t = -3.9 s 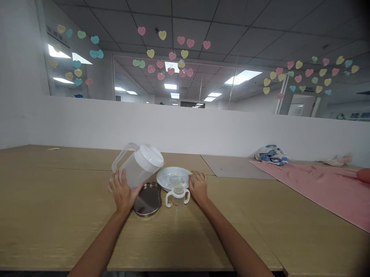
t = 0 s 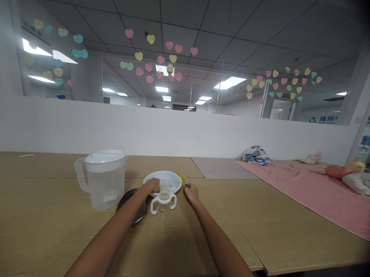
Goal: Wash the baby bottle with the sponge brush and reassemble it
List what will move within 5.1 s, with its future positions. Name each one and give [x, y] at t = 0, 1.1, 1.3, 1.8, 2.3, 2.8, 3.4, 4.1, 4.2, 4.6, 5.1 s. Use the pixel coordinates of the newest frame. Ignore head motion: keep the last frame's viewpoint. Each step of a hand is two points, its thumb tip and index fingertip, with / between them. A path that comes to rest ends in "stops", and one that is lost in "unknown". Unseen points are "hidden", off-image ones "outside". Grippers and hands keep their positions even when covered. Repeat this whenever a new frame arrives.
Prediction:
yellow sponge brush with green handle: [183, 182] [186, 167] [187, 165] [170, 167] [177, 164] [175, 163] [172, 165] [171, 166] [167, 167] [173, 166] [163, 178]
clear nipple with weighted straw: hidden [147, 184] [147, 185] [154, 185] [163, 182] [162, 184] [162, 187] [163, 185] [162, 186] [154, 180] [145, 176]
left hand: [164, 187]/[162, 183] [150, 183]/[152, 181] [151, 182]/[152, 181] [155, 183]/[156, 180] [160, 182]/[161, 180] [160, 186]/[160, 187] [158, 186]/[156, 188] [159, 185]/[161, 183] [163, 188]/[164, 186] [156, 181]/[158, 181] [151, 178]/[151, 177]

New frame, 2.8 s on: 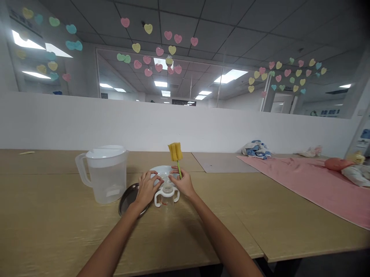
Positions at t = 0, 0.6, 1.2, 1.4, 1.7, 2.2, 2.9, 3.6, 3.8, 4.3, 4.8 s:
yellow sponge brush with green handle: [177, 158] [173, 161] [172, 161] [168, 162] [174, 161] [164, 174] [165, 177] [169, 175] [170, 179] [175, 169] [176, 167]
clear nipple with weighted straw: [164, 179] [164, 182] [165, 179] [164, 180] [156, 175] [147, 172] [145, 171] [148, 170] [149, 170] [146, 174] [142, 184]
left hand: [162, 181]/[161, 182] [160, 181]/[158, 183] [161, 180]/[163, 178] [165, 183]/[166, 181] [158, 176]/[159, 176] [153, 173]/[153, 172] [152, 172]/[152, 172] unknown
right hand: [169, 176]/[171, 169] [171, 177]/[174, 166] [170, 177]/[173, 166] [167, 178]/[170, 168] [175, 172]/[172, 171] [175, 174]/[174, 175] [174, 177]/[176, 179] [177, 175]/[180, 178] [177, 178]/[181, 180] [182, 172]/[184, 176] [186, 175]/[186, 176]

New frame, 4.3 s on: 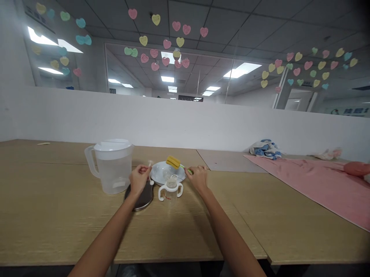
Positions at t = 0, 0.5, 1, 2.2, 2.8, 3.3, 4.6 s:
yellow sponge brush with green handle: [179, 165] [180, 163] [177, 172] [172, 173] [174, 168] [172, 169] [168, 169]
clear nipple with weighted straw: [150, 168] [147, 178] hidden [131, 192] stops
clear plastic bottle cap: hidden hidden hidden [156, 176] [155, 174] [153, 165] [147, 167]
left hand: [151, 167]/[148, 169] [147, 179]/[147, 181] [148, 175]/[149, 174] [159, 177]/[158, 172] [158, 174]/[155, 172] [150, 170]/[150, 163] [148, 170]/[147, 163]
right hand: [186, 168]/[188, 172] [190, 171]/[189, 172] [187, 175]/[184, 176] [183, 176]/[181, 176] stops

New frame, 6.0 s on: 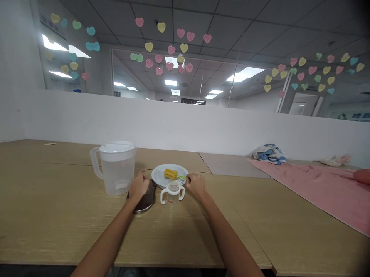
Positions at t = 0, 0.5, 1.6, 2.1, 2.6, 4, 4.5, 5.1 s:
yellow sponge brush with green handle: [176, 176] [180, 172] [170, 175] [174, 173] [173, 174] [182, 170] [182, 170] [171, 175]
clear plastic bottle cap: [147, 178] [157, 174] [155, 173] [148, 179] [148, 188] hidden hidden hidden
white screw collar ring: hidden hidden hidden hidden hidden [175, 176] [173, 177] [156, 171]
left hand: [146, 178]/[145, 172] [158, 173]/[161, 171] [158, 176]/[157, 169] [146, 178]/[150, 173] [148, 186]/[148, 186] [172, 179]/[174, 180] [171, 181]/[172, 180] [155, 176]/[155, 170]

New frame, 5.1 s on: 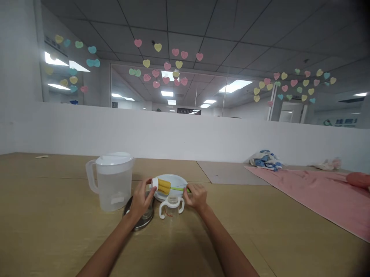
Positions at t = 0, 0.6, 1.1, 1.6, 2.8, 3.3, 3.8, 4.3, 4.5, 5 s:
yellow sponge brush with green handle: [170, 188] [173, 184] [174, 186] [178, 180] [172, 187] [179, 186] [186, 185] stops
clear baby bottle with white handles: [172, 208] [172, 208] [172, 208] [174, 209] [150, 186] [160, 186] [172, 211] stops
clear nipple with weighted straw: hidden hidden hidden [134, 208] [134, 208] [134, 208] [134, 208] [138, 195] [140, 190] [143, 179]
white screw collar ring: [155, 184] [147, 209] [141, 215] stops
thin wire straw brush: hidden hidden hidden hidden hidden [178, 187] [178, 187] [174, 188] [172, 189] [171, 186]
left hand: [154, 189]/[153, 182] [151, 211]/[150, 208] [147, 203]/[151, 199] [178, 213]/[174, 194] [153, 187]/[160, 180] [164, 183]/[159, 176] [176, 214]/[175, 194] [139, 196]/[140, 197] [139, 201]/[141, 202] [142, 181]/[143, 181]
right hand: [185, 189]/[186, 192] [190, 186]/[190, 190] [192, 185]/[191, 189] [194, 182]/[193, 188] [185, 183]/[189, 192] [196, 192]/[196, 195] [190, 188]/[187, 182] [185, 186]/[184, 184] [182, 189]/[179, 187] [184, 188]/[180, 186]

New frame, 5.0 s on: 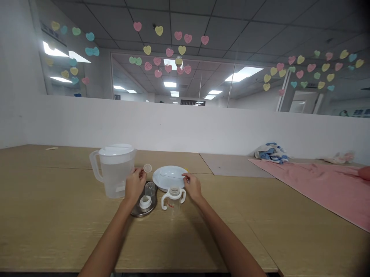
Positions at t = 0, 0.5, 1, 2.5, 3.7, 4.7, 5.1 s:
clear nipple with weighted straw: [146, 169] [167, 185] [168, 183] [163, 179] [168, 181] [163, 168] hidden
thin wire straw brush: [172, 175] [178, 179] [168, 173] [160, 172] [178, 157] hidden hidden
left hand: [144, 171]/[146, 171] [170, 183]/[172, 186] [169, 183]/[172, 188] [164, 178]/[167, 180] [168, 180]/[171, 180] [157, 173]/[159, 173] [147, 187]/[150, 188]
right hand: [186, 178]/[182, 176] [189, 169]/[189, 171] [176, 155]/[173, 164] [159, 169]/[160, 174] [191, 143]/[188, 149] [165, 171]/[163, 172] [171, 187]/[169, 187]

